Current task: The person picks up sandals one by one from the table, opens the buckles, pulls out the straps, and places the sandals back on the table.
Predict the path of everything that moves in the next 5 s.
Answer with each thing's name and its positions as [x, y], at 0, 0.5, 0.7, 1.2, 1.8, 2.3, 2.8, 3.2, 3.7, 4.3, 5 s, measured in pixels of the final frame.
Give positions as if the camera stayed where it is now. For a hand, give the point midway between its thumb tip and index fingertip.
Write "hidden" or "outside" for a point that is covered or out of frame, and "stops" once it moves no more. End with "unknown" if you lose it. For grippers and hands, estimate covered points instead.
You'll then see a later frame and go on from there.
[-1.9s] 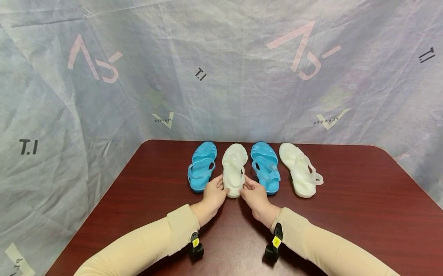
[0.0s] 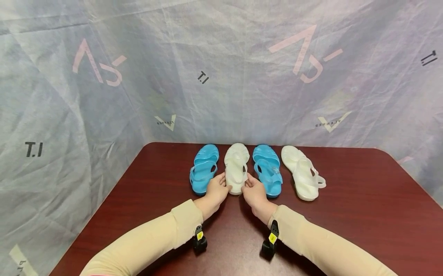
left hand: [229, 179] [227, 177] [224, 171] [220, 165] [210, 164] [199, 165] [192, 171] [197, 176] stops
right hand: [246, 180] [246, 177] [244, 173] [231, 166] [218, 167] [213, 168] [213, 171] [213, 176] stops

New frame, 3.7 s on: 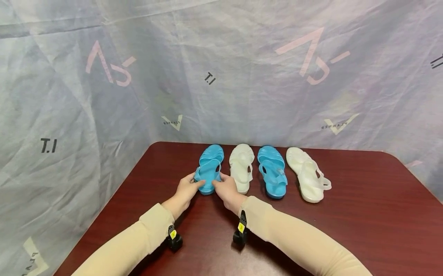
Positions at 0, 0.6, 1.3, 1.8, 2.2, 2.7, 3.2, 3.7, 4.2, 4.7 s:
blue sandal: [209, 169] [210, 169] [209, 169] [209, 171] [209, 173] [209, 173] [210, 175] [209, 176] stops
left hand: [202, 176] [203, 176] [202, 176] [202, 178] [202, 179] [202, 180] [201, 182] [201, 184] stops
right hand: [216, 177] [217, 177] [217, 177] [216, 179] [216, 180] [216, 181] [216, 183] [215, 185] stops

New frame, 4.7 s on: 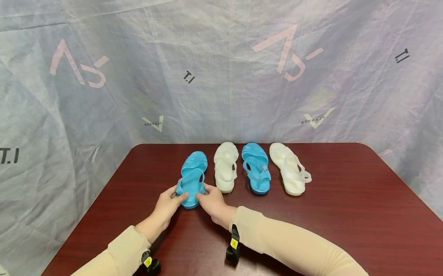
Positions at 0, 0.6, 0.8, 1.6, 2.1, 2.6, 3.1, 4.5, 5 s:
blue sandal: [192, 179] [192, 182] [192, 182] [191, 184] [191, 184] [191, 185] [191, 187] [190, 191] [190, 193]
right hand: [200, 189] [199, 190] [198, 192] [198, 194] [198, 195] [198, 196] [198, 198] [196, 203] [197, 205]

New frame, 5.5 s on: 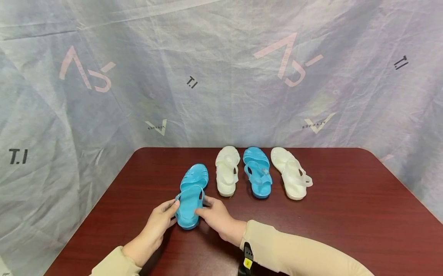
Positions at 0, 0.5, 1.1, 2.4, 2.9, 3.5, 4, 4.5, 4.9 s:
right hand: [199, 203] [175, 194] [182, 199] stops

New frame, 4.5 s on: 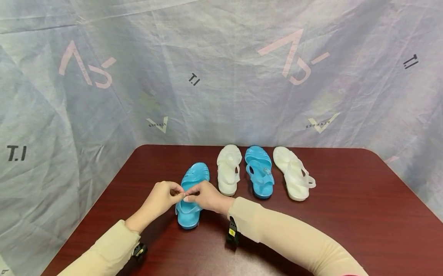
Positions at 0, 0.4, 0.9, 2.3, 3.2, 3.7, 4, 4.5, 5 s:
left hand: [184, 196] [183, 196] [177, 203] [180, 197] [179, 202] [181, 196] [180, 198] [180, 194] [183, 192]

